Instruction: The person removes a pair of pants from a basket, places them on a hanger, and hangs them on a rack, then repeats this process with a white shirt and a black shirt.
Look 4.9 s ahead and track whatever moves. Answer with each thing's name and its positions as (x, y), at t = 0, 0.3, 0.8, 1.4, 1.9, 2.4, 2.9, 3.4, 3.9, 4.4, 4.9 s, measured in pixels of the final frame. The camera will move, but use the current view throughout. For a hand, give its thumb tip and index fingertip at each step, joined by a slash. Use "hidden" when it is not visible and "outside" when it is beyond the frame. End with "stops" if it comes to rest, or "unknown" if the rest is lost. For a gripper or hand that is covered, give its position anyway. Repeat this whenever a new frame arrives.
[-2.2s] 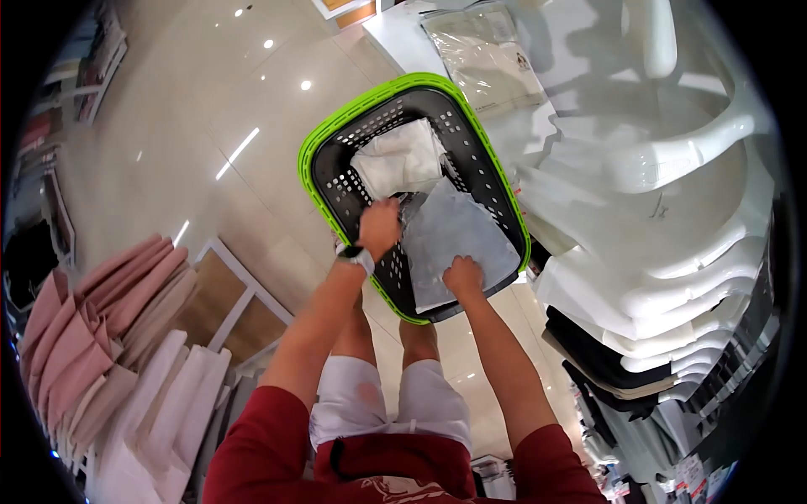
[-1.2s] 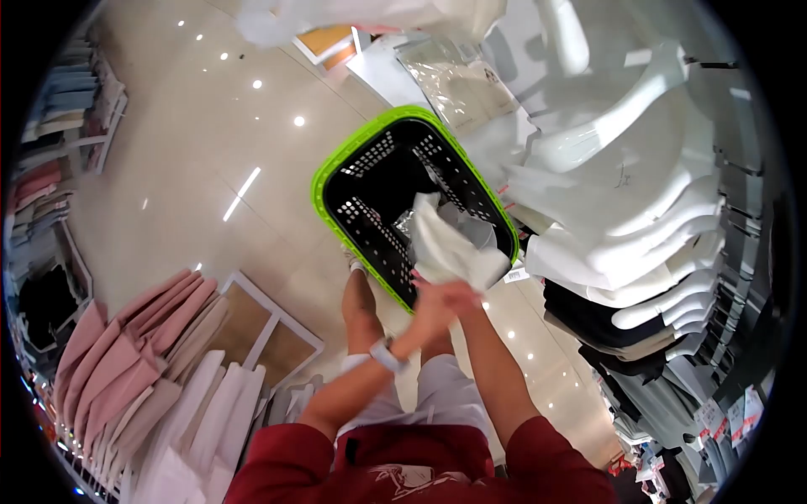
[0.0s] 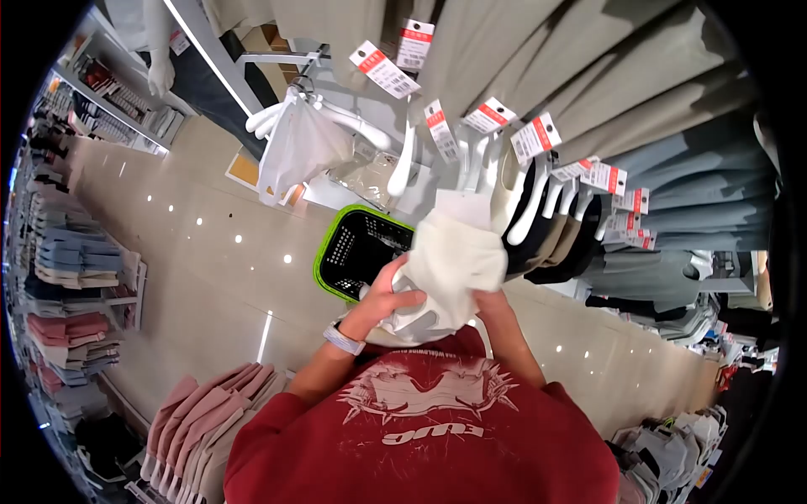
white T-shirt: (448, 271) (438, 261) (424, 294) (441, 295) (445, 305) (435, 318) (434, 296) (433, 296) (428, 300) (432, 288) (438, 280)
left hand: (423, 297)/(427, 260) (413, 288)/(400, 263) (407, 285)/(419, 273) (385, 270)/(396, 261) (409, 271)/(421, 276) (423, 276)/(413, 296) (391, 276)/(402, 280) (414, 295)/(409, 297) (401, 299)/(396, 302) (379, 286)/(373, 283) (342, 286)/(351, 279)
right hand: (464, 273)/(455, 242) (430, 277)/(452, 251) (425, 328)/(437, 286) (512, 264)/(507, 265) (447, 351)/(462, 293) (426, 379)/(436, 317) (491, 301)/(493, 288) (492, 305)/(487, 297) (473, 313)/(476, 302) (490, 283)/(478, 260) (520, 262)/(511, 253)

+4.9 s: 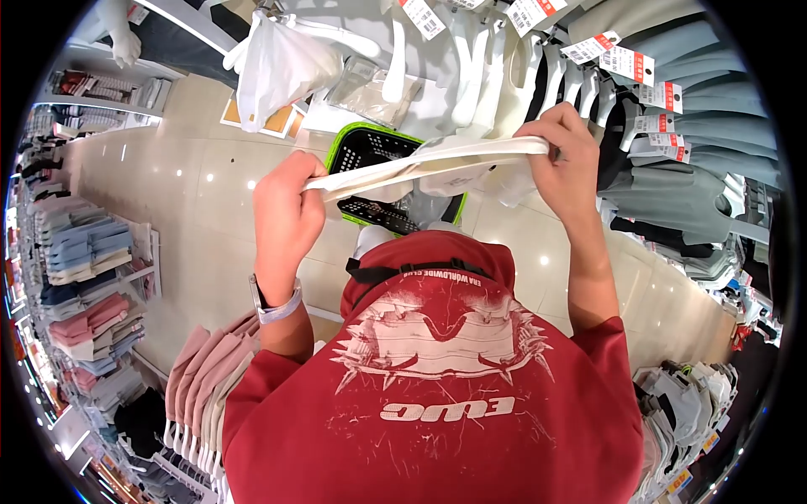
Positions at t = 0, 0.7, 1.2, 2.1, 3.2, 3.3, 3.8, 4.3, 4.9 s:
white T-shirt: (429, 170) (411, 202) (399, 198) (370, 183) (392, 176) (397, 172) (397, 189) (411, 203) (412, 185)
white plastic hanger: hidden hidden hidden (476, 68) (531, 218) (528, 215) (531, 202) (531, 188) (501, 200)
left hand: (308, 189)/(317, 178) (314, 206)/(317, 209) (354, 237)/(363, 215) (363, 228)/(375, 213) (364, 178)/(363, 177) (364, 179)/(362, 178) (360, 188)/(365, 173) (368, 196)/(372, 182) (394, 208)/(407, 185)
right hand: (534, 146)/(521, 133) (501, 188)/(489, 185) (453, 80)/(456, 69) (470, 46)/(486, 45) (559, 241)/(563, 224) (562, 243)/(566, 222) (558, 228)/(561, 199) (555, 217)/(553, 186) (519, 221)/(518, 194)

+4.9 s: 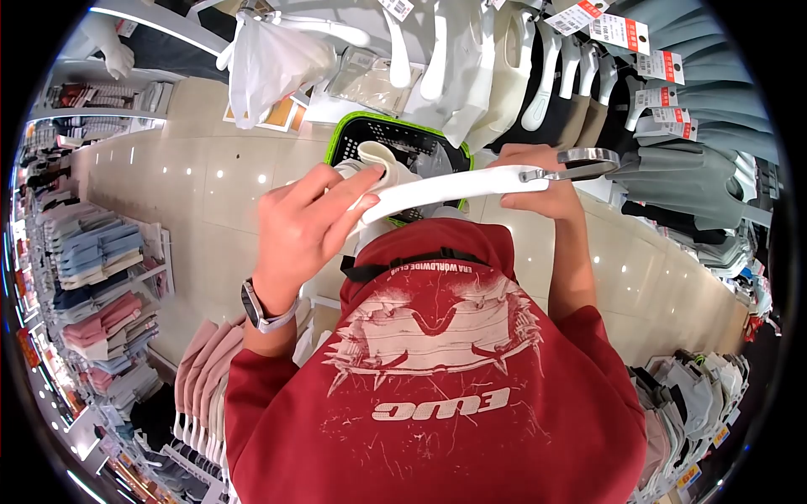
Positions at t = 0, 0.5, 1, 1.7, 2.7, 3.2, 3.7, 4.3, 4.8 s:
white T-shirt: (378, 170) (426, 177) (424, 191) (365, 198) (362, 220) (415, 207) (399, 167) (402, 188) (459, 193)
white plastic hanger: (485, 181) (445, 189) (431, 183) (363, 129) (323, 168) (348, 198) (436, 128) (467, 166) (540, 182)
left hand: (362, 195)/(372, 171) (407, 183)/(411, 165) (429, 206)/(399, 178) (336, 165)/(314, 147) (273, 190)/(265, 179) (344, 225)/(320, 186) (297, 188)/(289, 160) (292, 196)/(289, 191) (357, 133)/(356, 136)
right hand: (506, 204)/(504, 175) (464, 214)/(464, 185) (445, 212)/(448, 177) (413, 231)/(408, 213) (528, 213)/(527, 203) (465, 212)/(466, 175) (504, 176)/(509, 153) (522, 216)/(517, 190) (561, 256)/(564, 238)

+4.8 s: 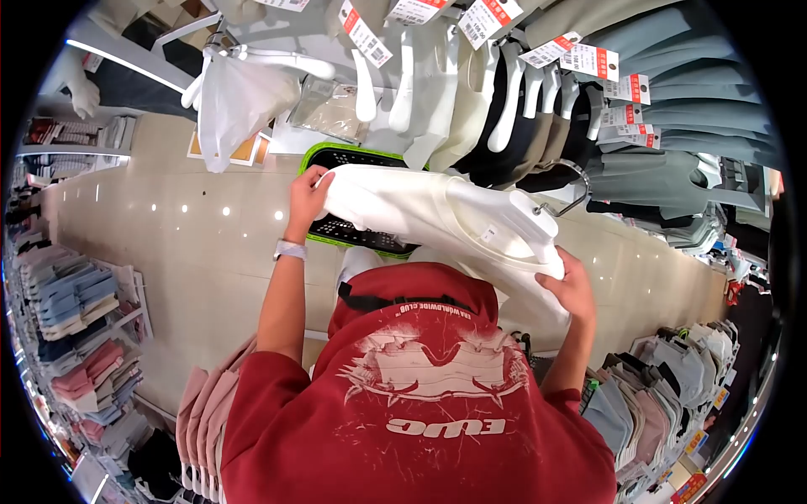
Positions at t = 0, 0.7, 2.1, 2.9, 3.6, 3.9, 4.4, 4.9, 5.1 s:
white T-shirt: (435, 224) (455, 201) (378, 105) (373, 96) stops
white plastic hanger: (517, 214) (491, 174) (381, 80) (360, 70) stops
black T-shirt: (342, 191) (342, 191) (342, 191) (342, 191) (342, 191) (342, 191) (341, 191) (343, 212) (360, 236)
left hand: (332, 174)/(331, 176) (413, 118)/(389, 114) (385, 122)/(372, 128) (363, 239)/(360, 243) (358, 229)/(354, 227) (347, 212)/(339, 207) (346, 208)/(338, 207) (348, 214)/(366, 216) (365, 221)/(377, 221)
right hand: (540, 278)/(540, 261) (491, 225)/(493, 217) (392, 115)/(410, 107) (402, 172)/(399, 181) (372, 225)/(371, 229) (363, 216)/(362, 217) (359, 210)/(358, 208) (371, 249)/(369, 245) (409, 272)/(405, 273)

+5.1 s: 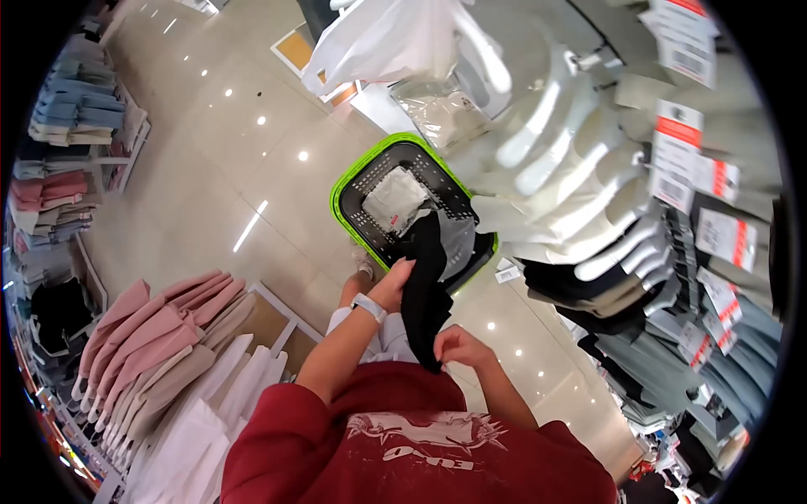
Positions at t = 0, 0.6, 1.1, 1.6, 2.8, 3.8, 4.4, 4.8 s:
black T-shirt: (426, 287) (460, 294) (422, 251) (492, 306) (406, 279) (428, 367) (378, 360) (340, 349)
left hand: (424, 259)/(434, 265) (390, 384)/(421, 369) (377, 223)/(416, 174) (414, 335)/(423, 317) (394, 105)/(406, 122) (368, 388)/(320, 353) (302, 442)/(257, 391) (280, 457)/(242, 406)
right hand: (449, 353)/(443, 352) (474, 279)/(460, 264) (436, 350)/(446, 279) (486, 363)/(474, 355) (487, 379)/(502, 349) (491, 378)/(482, 374) (424, 384)/(456, 328) (442, 351)/(426, 312)

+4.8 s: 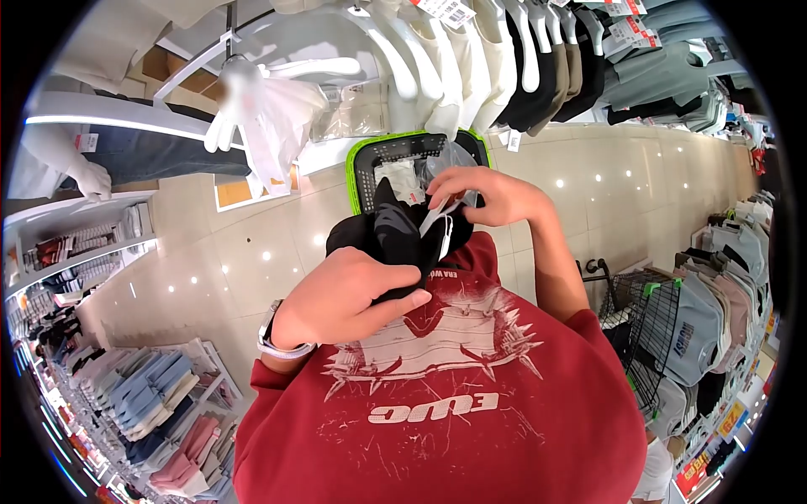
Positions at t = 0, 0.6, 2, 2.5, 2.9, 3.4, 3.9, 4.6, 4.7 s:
black T-shirt: (397, 233) (398, 233) (409, 216) (402, 225) (395, 224) (409, 222) (416, 221) (442, 207) (454, 203)
left hand: (425, 300)/(393, 298) (423, 302)/(394, 300) (402, 232)/(401, 239) (394, 245)/(401, 246) (404, 262)/(404, 258) (400, 264)/(399, 259) (425, 262)/(411, 269) (378, 224)/(375, 229) (376, 213)/(374, 219)
right hand: (473, 211)/(439, 203) (481, 231)/(447, 222) (475, 217)/(468, 192) (421, 231)/(414, 226) (421, 242)/(416, 234) (455, 233)/(449, 228) (439, 233)/(433, 225) (461, 218)/(459, 205) (475, 230)/(480, 221)

